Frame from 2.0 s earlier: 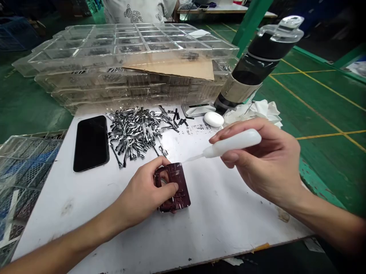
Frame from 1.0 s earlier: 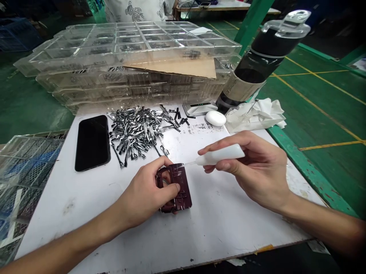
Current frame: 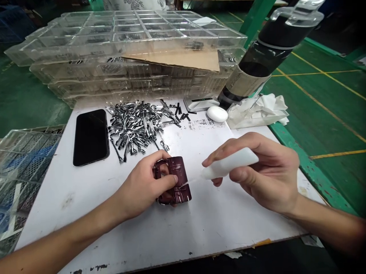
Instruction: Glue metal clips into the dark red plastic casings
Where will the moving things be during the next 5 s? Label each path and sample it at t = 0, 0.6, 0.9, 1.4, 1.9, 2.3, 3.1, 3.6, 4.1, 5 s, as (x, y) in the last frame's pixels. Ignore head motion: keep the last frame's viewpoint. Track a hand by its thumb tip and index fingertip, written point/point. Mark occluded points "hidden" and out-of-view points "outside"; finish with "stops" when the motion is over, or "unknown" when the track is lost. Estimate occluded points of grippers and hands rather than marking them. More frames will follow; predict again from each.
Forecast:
white glue bottle: (230, 164) (224, 171) (224, 171) (249, 141) outside (281, 96) (248, 161) (256, 155) (247, 181) (275, 151)
thin metal needle tool: (253, 103) (253, 103) (253, 103) (253, 103) hidden hidden (192, 160) (196, 157) (196, 191) (208, 166)
right hand: (228, 174)/(223, 155) (221, 185)/(212, 169) (221, 185)/(212, 169) (249, 147)/(252, 138) (316, 64)/(307, 81) (253, 101)/(255, 104) (212, 160)/(212, 162) (220, 157)/(218, 156) (211, 185)/(207, 190) (234, 151)/(233, 154)

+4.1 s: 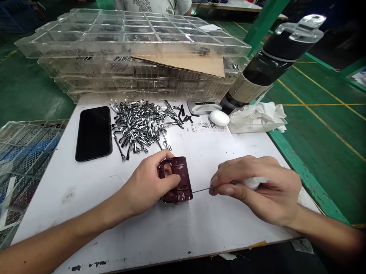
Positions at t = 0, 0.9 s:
white glue bottle: (252, 183) (278, 156)
thin metal needle tool: (202, 190) (213, 167)
right hand: (215, 186)/(212, 190) (239, 154)/(238, 157)

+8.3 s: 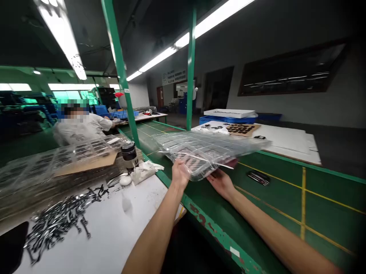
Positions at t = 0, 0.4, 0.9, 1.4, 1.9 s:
clear plastic compartment tray: (207, 151) (198, 156) (193, 154) (195, 159) (200, 157)
left hand: (182, 156)/(183, 152) (178, 164)/(179, 162) (181, 164)/(182, 163) (185, 188)/(183, 183) (182, 179)/(180, 174)
right hand: (215, 163)/(210, 164) (220, 168)/(216, 167) (229, 169)/(231, 167) (210, 185)/(209, 175) (207, 193)/(212, 190)

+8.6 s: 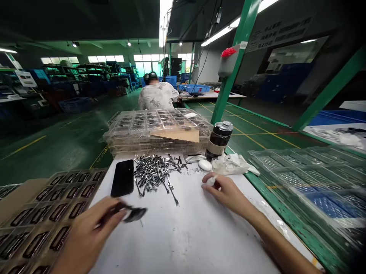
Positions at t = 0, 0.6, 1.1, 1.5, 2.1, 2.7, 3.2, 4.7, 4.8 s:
white glue bottle: (211, 181) (201, 177) (193, 173) (190, 168) (195, 168) (192, 190) (188, 197) (189, 182) (189, 182)
dark red plastic casing: (125, 214) (172, 161) (176, 171) (163, 176) (169, 180) (169, 184) (170, 185) (166, 177) (167, 177)
small black clip: hidden hidden hidden hidden (183, 168) (173, 184) stops
left hand: (127, 206)/(125, 204) (174, 161)/(170, 167) (177, 180)/(175, 177) (163, 170)/(163, 172) (171, 187)/(166, 172) (172, 192)/(173, 180) (174, 192)/(175, 186) (173, 191)/(171, 174) (172, 193)/(171, 175)
right hand: (203, 184)/(204, 184) (181, 168)/(181, 165) (180, 173)/(183, 174) (187, 168)/(183, 165) (190, 167)/(188, 167) (181, 188)/(174, 187) (181, 193)/(171, 183) (175, 183)/(176, 181) (175, 184)/(176, 181)

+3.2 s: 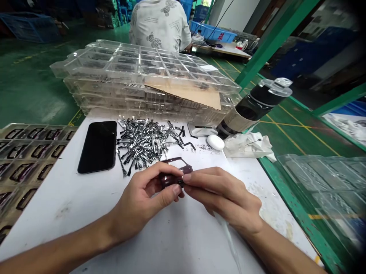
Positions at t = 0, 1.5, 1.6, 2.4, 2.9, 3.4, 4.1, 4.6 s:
white glue bottle: (218, 216) (209, 175) (209, 175) (207, 181) (202, 171) (203, 172) (206, 166) (199, 186)
dark red plastic casing: (174, 174) (168, 159) (169, 160) (168, 160) (169, 163) (170, 163) (180, 166) (167, 190)
small black clip: (181, 181) (177, 172) (176, 174) (174, 175) (176, 177) (181, 177) (189, 176) hidden
left hand: (180, 188)/(183, 178) (176, 181)/(177, 157) (175, 184)/(178, 158) (171, 181)/(177, 165) (171, 180)/(176, 167) (171, 183)/(179, 166) (162, 182)/(172, 144) (170, 187)/(184, 189)
right hand: (195, 193)/(184, 184) (183, 172)/(186, 170) (183, 172)/(185, 170) (181, 176)/(182, 175) (179, 171)/(184, 164) (181, 174)/(188, 167) (191, 172)/(196, 169) (182, 182)/(171, 166)

